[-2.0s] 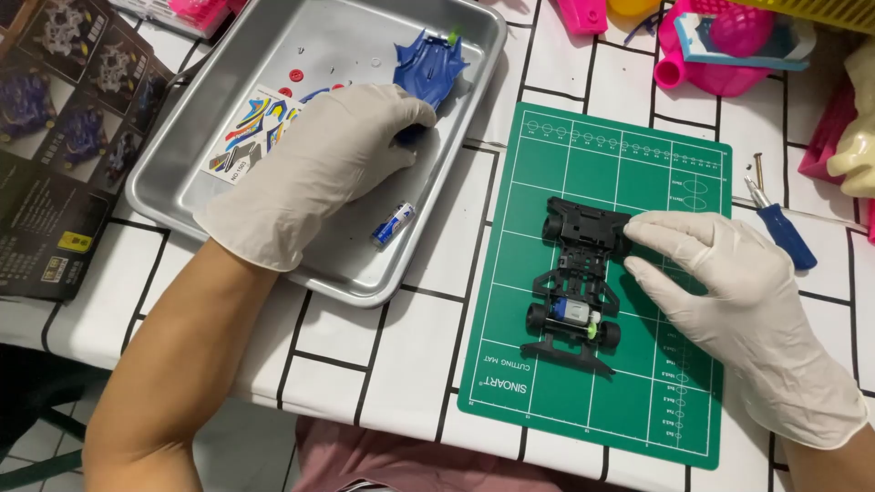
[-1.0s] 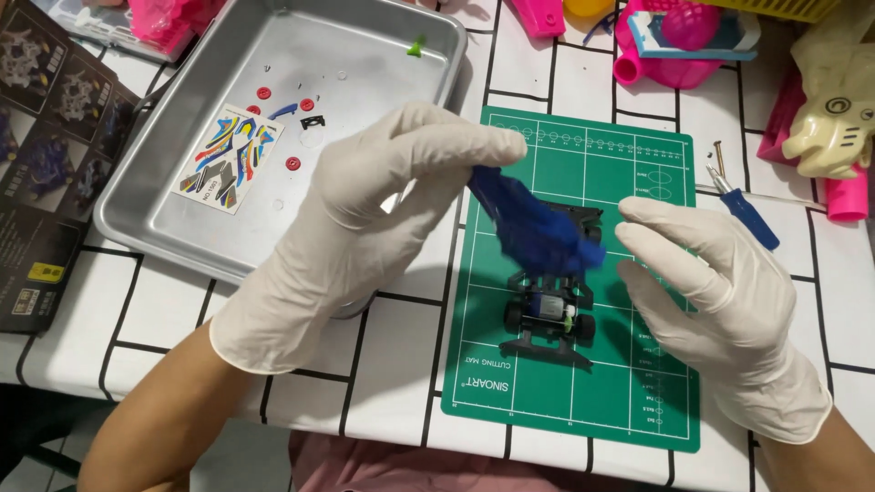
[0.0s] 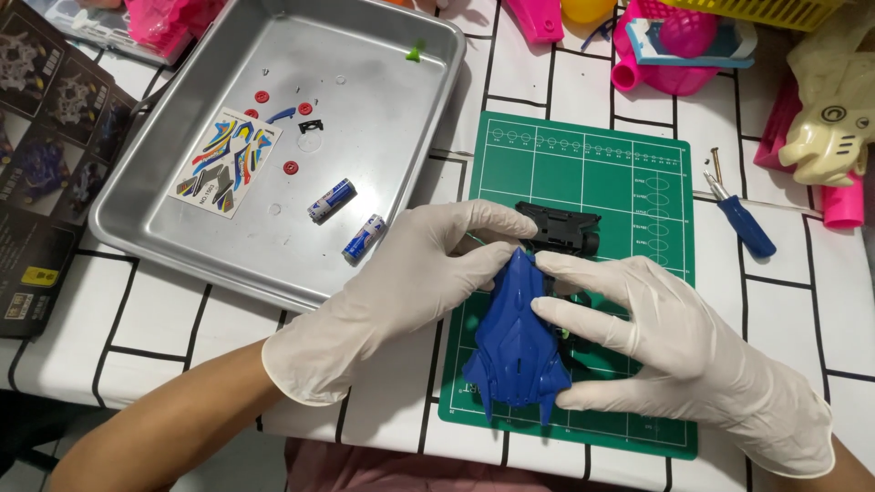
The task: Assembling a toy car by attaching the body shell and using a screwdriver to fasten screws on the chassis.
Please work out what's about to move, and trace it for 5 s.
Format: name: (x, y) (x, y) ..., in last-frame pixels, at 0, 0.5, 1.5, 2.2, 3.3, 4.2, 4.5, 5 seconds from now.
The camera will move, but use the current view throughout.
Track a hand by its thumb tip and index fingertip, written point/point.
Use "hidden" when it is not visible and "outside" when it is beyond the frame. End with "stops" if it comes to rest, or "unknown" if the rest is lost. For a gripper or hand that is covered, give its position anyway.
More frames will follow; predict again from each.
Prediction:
blue car body shell: (517, 338) (523, 336) (551, 303) (559, 282) (556, 283) (557, 279) (553, 287) (565, 292)
black car chassis: (558, 273) (558, 273) (558, 273) (558, 273) (558, 273) (558, 273) (557, 291) (579, 280)
left hand: (513, 246)/(535, 234) (511, 251)/(535, 232) (560, 368)/(606, 235) (580, 352)/(569, 222) (548, 383)/(549, 236) (546, 383)/(548, 234) (556, 378)/(551, 242) (556, 365)/(558, 252)
right hand: (555, 396)/(538, 304) (563, 383)/(544, 301) (591, 345)/(582, 274) (603, 315)/(598, 288) (596, 349)/(574, 253) (576, 315)/(590, 201) (567, 288)/(567, 204) (578, 305)/(611, 196)

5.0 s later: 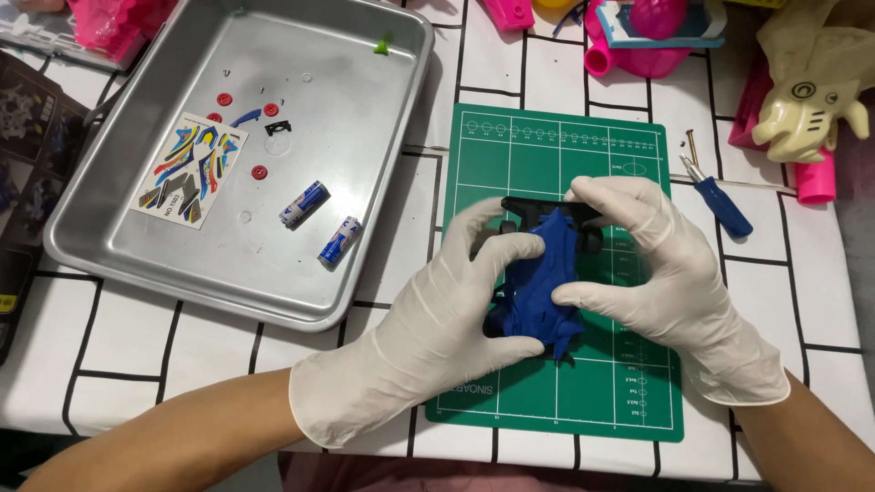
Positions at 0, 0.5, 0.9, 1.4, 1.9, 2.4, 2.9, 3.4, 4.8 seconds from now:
black car chassis: (541, 277) (563, 275) (539, 274) stops
left hand: (539, 357)/(534, 243) (535, 349)/(541, 280) (535, 344)/(534, 250) (539, 331)/(530, 245) (540, 325)/(525, 237) (538, 331)/(527, 244) (536, 329)/(525, 245) (542, 333)/(523, 253) (252, 131)/(276, 126)
right hand: (557, 296)/(583, 184) (563, 306)/(612, 213) (552, 297)/(558, 205) (553, 299)/(539, 216) (541, 348)/(534, 214) (539, 344)/(519, 231) (538, 343)/(517, 240) (533, 341)/(517, 243) (535, 330)/(517, 238)

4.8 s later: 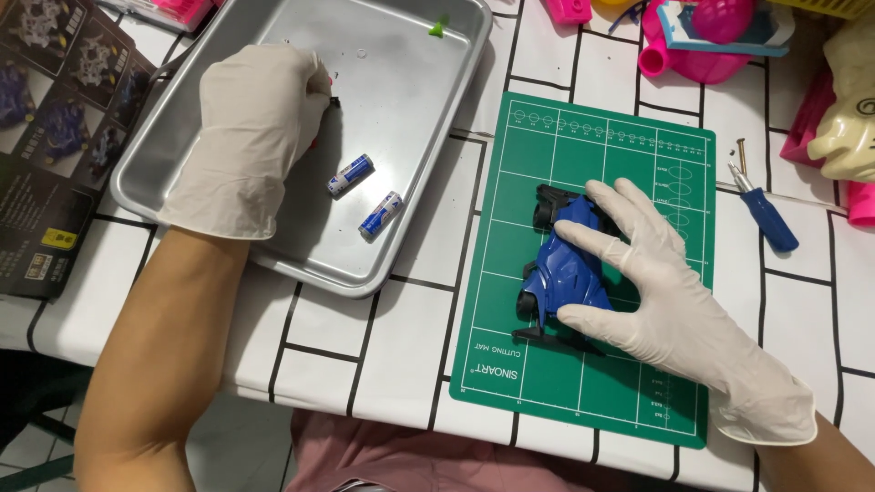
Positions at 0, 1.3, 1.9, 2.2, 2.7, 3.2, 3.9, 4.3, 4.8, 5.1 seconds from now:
left hand: (302, 102)/(325, 100) (570, 307)/(583, 278) (531, 364)/(587, 265) (531, 363)/(585, 264) (527, 354)/(584, 261) (537, 353)/(582, 262) stops
right hand: (563, 322)/(555, 228) (599, 300)/(582, 297) (586, 311)/(559, 320) (577, 316)/(558, 318) (569, 335)/(575, 328) (574, 333)/(572, 323) (578, 317)/(574, 326) (574, 311)/(584, 334) (574, 310)/(589, 324) (610, 313)/(586, 307)

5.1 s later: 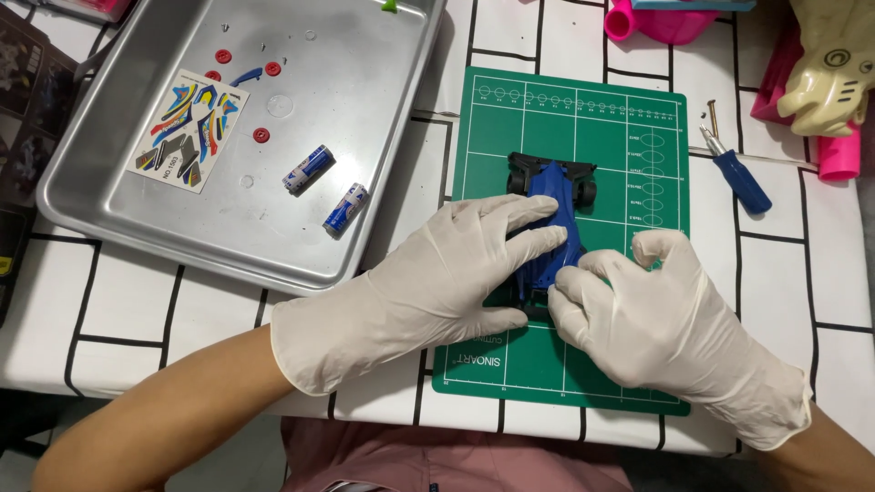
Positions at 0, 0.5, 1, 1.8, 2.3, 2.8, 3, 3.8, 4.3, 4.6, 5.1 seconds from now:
red roller: (261, 134) (261, 134) hidden hidden (531, 272) (543, 286) (518, 311) (493, 314) stops
left hand: (521, 327)/(559, 233) (531, 344)/(560, 231) (279, 108)/(290, 88) (329, 114)/(330, 89) (524, 266)/(531, 255) (536, 271)/(549, 254) (511, 244)/(555, 228) (499, 260)/(556, 242) (454, 167)/(489, 165) (264, 54)/(260, 39) (263, 84)/(280, 77)
right hand: (590, 287)/(566, 283) (554, 300)/(569, 281) (610, 239)/(607, 211) (626, 196)/(623, 183) (538, 293)/(556, 260) (547, 277)/(554, 260) (521, 304)/(525, 299) (490, 307)/(501, 300) (502, 325)/(523, 296) (550, 269)/(565, 257) (551, 265)/(570, 252)

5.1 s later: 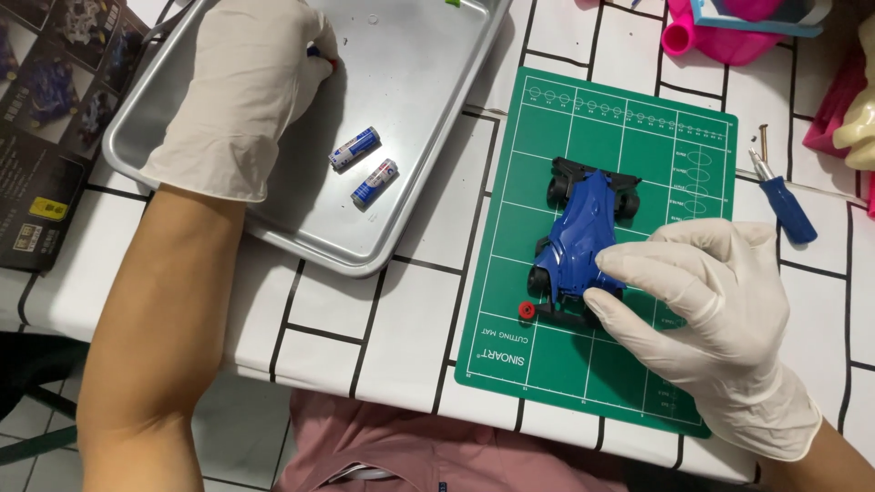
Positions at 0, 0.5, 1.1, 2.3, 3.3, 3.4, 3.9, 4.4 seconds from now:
red roller: (332, 63) (512, 170) (578, 286) (615, 336) stops
red roller: (288, 33) (288, 33) (288, 33) (288, 33) (288, 33) (288, 33) (403, 103) (553, 193)
left hand: (316, 67)/(333, 62) (512, 172)/(518, 145) (573, 281)/(592, 241) (564, 335)/(614, 261) (345, 15)/outside (324, 12)/outside (284, 27)/(289, 39) (545, 188)/(561, 138)
right hand: (588, 272)/(612, 260) (597, 258)/(622, 252) (573, 282)/(600, 270) (612, 340)/(623, 337) (633, 299)/(655, 268) (634, 291)/(655, 266) (633, 283)/(650, 258) (632, 252)/(670, 219)

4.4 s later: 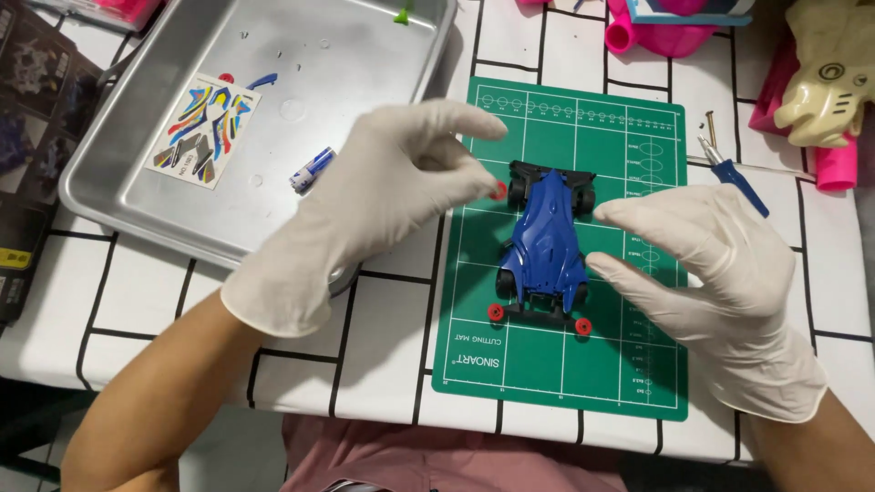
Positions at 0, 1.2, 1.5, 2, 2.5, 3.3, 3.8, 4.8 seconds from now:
red roller: (499, 191) (612, 174) (601, 177) (596, 178) (589, 182) stops
red roller: (226, 78) (226, 78) (226, 78) (226, 78) (226, 78) (300, 84) (353, 89) (532, 240)
left hand: (492, 187)/(503, 138) (565, 307)/(567, 234) (561, 305)/(566, 238) (559, 308)/(564, 239) (560, 284)/(564, 214) (234, 84)/(235, 75) (358, 95)/(356, 79) (530, 258)/(545, 198)
right hand: (585, 241)/(612, 207) (610, 180)/(628, 142) (598, 181)/(613, 144) (593, 185)/(606, 149) (611, 190)/(619, 145) (643, 171)/(657, 137) (620, 185)/(632, 168) (529, 233)/(547, 206)

